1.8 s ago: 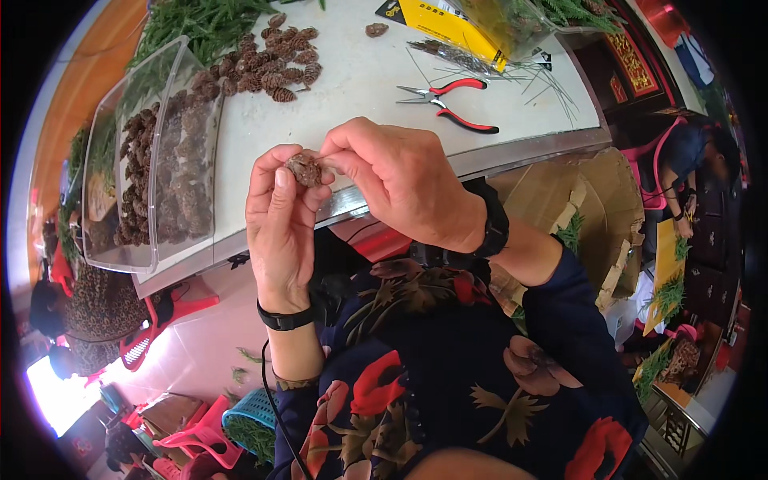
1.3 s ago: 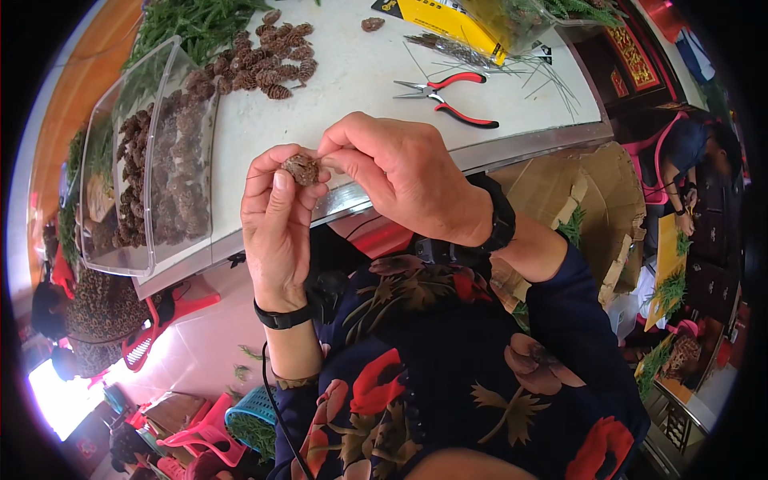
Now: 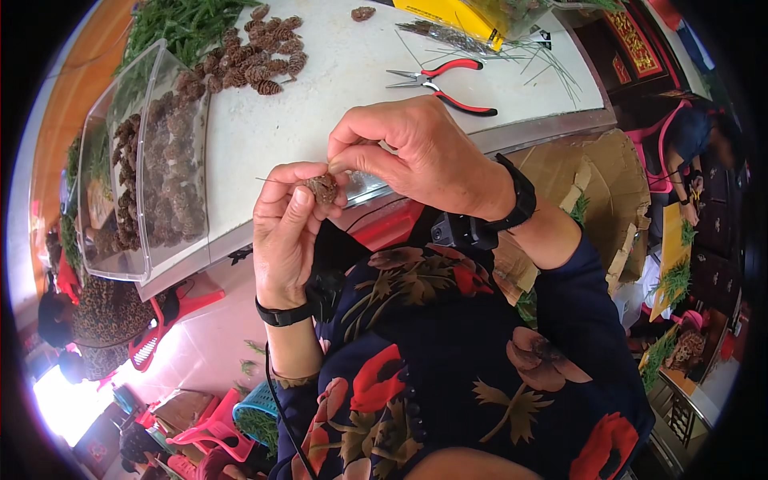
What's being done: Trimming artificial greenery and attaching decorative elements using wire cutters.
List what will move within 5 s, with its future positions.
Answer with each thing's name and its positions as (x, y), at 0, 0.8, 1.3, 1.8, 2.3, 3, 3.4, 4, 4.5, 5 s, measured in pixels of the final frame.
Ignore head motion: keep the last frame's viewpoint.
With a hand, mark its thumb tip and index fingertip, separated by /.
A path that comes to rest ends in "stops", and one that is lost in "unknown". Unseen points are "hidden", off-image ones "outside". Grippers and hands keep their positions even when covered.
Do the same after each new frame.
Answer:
small brown pine cone: (320, 188) (317, 186) (315, 185) (335, 197) (328, 194) (332, 186) (313, 196) (313, 197) (311, 196) (321, 199)
thin floral wire: (294, 184) (297, 174) (299, 168) (332, 171) (327, 152) (340, 150) (325, 154) (330, 155) (326, 157) (327, 164)
left hand: (297, 185)/(315, 164) (320, 177)/(324, 164) (294, 173)/(306, 163) (317, 186)/(325, 182) (319, 183)/(303, 160) (325, 172)/(337, 181) (313, 172)/(325, 188) (315, 174)/(325, 193) (311, 172)/(321, 194) (314, 181)/(329, 200)
right hand: (341, 160)/(343, 157) (297, 168)/(304, 160) (347, 161)/(343, 163) (351, 153)/(353, 147) (325, 170)/(322, 172) (341, 162)/(339, 159) (352, 155)/(347, 146) (349, 152)/(344, 140) (350, 140)/(333, 131) (354, 159)/(333, 150)

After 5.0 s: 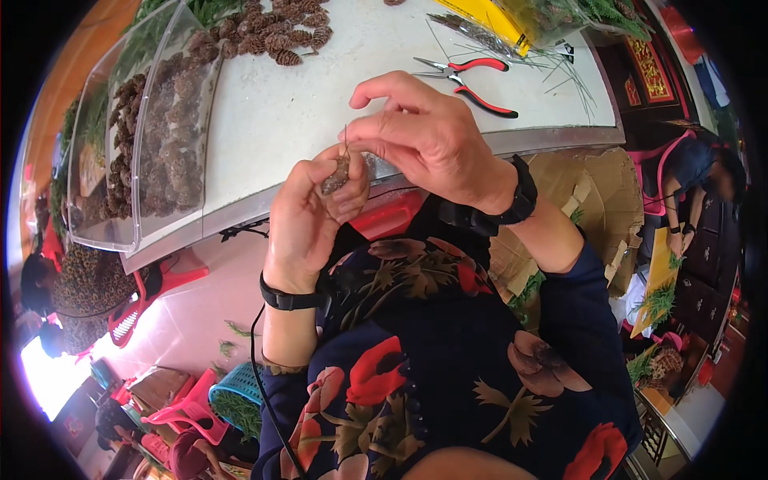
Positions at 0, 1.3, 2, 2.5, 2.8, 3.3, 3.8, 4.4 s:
small brown pine cone: (335, 179) (344, 157) (350, 168) (316, 149) (250, 138) hidden hidden hidden
thin floral wire: (346, 143) (343, 127) (338, 125) (335, 124) (260, 119) hidden hidden hidden
red-handled pliers: (461, 77) (461, 77) (461, 77) (461, 77) (461, 77) (463, 71) (476, 62) (476, 57)
left hand: (329, 159)/(343, 180) (353, 157)/(326, 120) (353, 169)/(341, 136) (323, 153)/(311, 136) (259, 141)/(245, 130) (300, 109)/(265, 75) outside outside
right hand: (374, 141)/(355, 129) (392, 123)/(360, 125) (373, 153)/(364, 153) (360, 139)/(354, 113) (471, 112)/(469, 67) (463, 110)/(459, 69) (453, 101)/(458, 62) (457, 106)/(462, 67)

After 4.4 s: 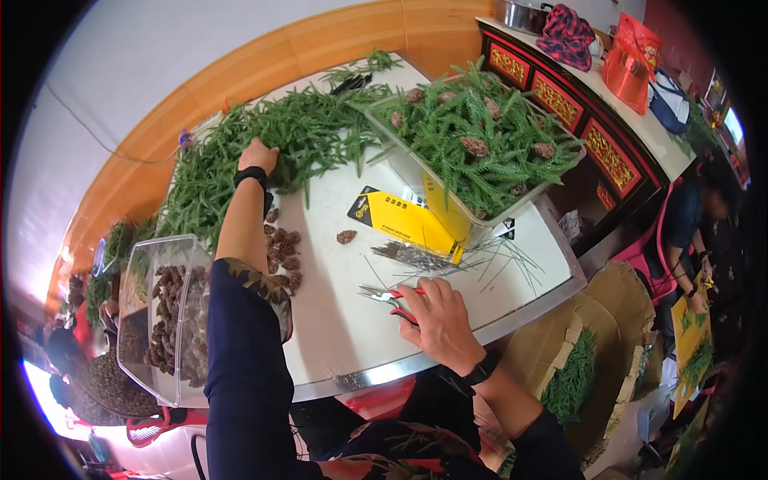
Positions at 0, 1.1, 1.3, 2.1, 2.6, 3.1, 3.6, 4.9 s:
red-handled pliers: (394, 299) (380, 300) (385, 304) (393, 305) (415, 301) (318, 319) (331, 361) (308, 401)
green artificial pine sprig: hidden hidden (243, 131) (246, 158) (274, 229) (313, 319) (306, 341) (320, 407)
left hand: (275, 150)/(256, 134) (255, 127)/(258, 129) (236, 106)/(238, 111) (220, 98)/(231, 98) (210, 164)/(245, 156) (252, 256)/(268, 234) (277, 319)/(280, 306) (306, 356)/(319, 361)
right hand: (407, 322)/(404, 290) (410, 320)/(408, 289) (413, 320)/(410, 289) (416, 309)/(419, 281) (413, 289)/(422, 276) (308, 309)/(306, 296) (352, 336)/(356, 329) (359, 351)/(343, 340)

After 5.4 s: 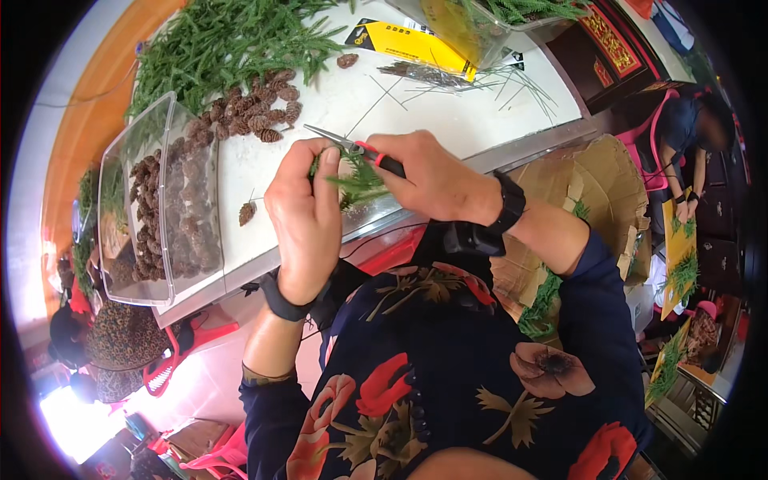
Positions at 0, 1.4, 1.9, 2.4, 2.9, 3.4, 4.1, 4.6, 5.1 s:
red-handled pliers: (360, 150) (460, 98) (463, 96) (458, 99) (463, 100) (341, 114) (320, 124) (335, 207) (337, 210)
green artificial pine sprig: (353, 181) (328, 160) (317, 161) stops
green artificial pine sprig: hidden hidden hidden (289, 30) (236, 100) (264, 195) (296, 221) (281, 230) (279, 234)
left hand: (334, 154)/(336, 155) (305, 140)/(297, 139) (273, 42)/(284, 33) (275, 24)/(272, 17) (214, 114)/(211, 92) (237, 225)/(234, 192) (298, 225)/(300, 217) (284, 221)/(280, 211) (291, 227)/(280, 218)
right hand: (384, 184)/(373, 163) (462, 115)/(468, 88) (465, 115)/(471, 80) (463, 118)/(468, 84) (469, 116)/(470, 83) (324, 151)/(319, 158) (300, 163)/(304, 158) (346, 221)/(355, 205) (350, 223)/(359, 210)

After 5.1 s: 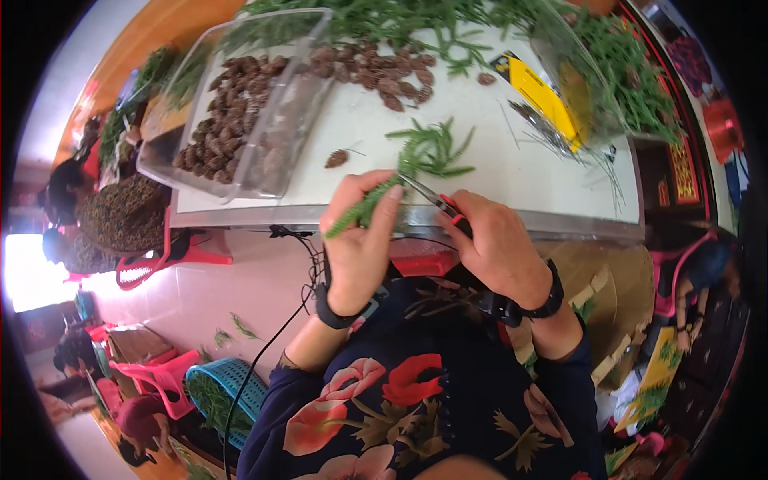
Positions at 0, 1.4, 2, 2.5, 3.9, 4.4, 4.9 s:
red-handled pliers: (439, 202) (443, 179) (458, 205) (469, 218) (487, 217) (501, 187) hidden
green artificial pine sprig: (382, 194) (412, 206) (422, 242) (435, 252) (451, 241) (438, 203) (418, 138)
left hand: (397, 194)/(391, 181) (398, 186)/(409, 177) (422, 201)/(432, 197) (447, 213)/(458, 213) (462, 220)/(468, 216) (465, 200)/(459, 187) (434, 124)/(426, 117)
right hand: (446, 219)/(457, 212) (464, 188)/(437, 156) (470, 186)/(462, 165) (472, 181)/(475, 165) (497, 204)/(504, 196) (493, 211)/(500, 224) (570, 179)/(581, 179)

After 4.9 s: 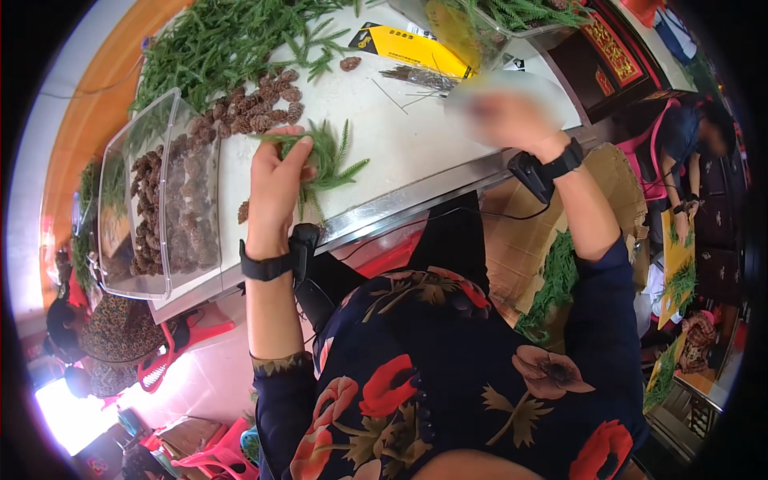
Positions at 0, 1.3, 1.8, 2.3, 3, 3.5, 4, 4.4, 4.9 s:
red-handled pliers: hidden (478, 123) (480, 122) (459, 98) (451, 102) (455, 132) (471, 121) (474, 121) (464, 104)
green artificial pine sprig: hidden (317, 43) (315, 61) (325, 115) (314, 153) (314, 160) stops
green artificial pine sprig: hidden hidden hidden hidden hidden hidden hidden (217, 45) (277, 84)
left hand: (304, 138)/(299, 134) (299, 51)/(305, 47) (283, 48)/(297, 46) (283, 109)/(285, 97) (282, 143)/(282, 143) (276, 122)/(260, 124) (245, 79)/(244, 72) (215, 41)/(210, 44) (253, 97)/(259, 84)
right hand: (477, 114)/(492, 107) (481, 131)/(487, 113) (481, 131)/(486, 114) (443, 107)/(447, 103) (442, 115)/(451, 99) (458, 137)/(463, 122) (475, 128)/(479, 110) (476, 130)/(480, 110) (459, 117)/(463, 103)

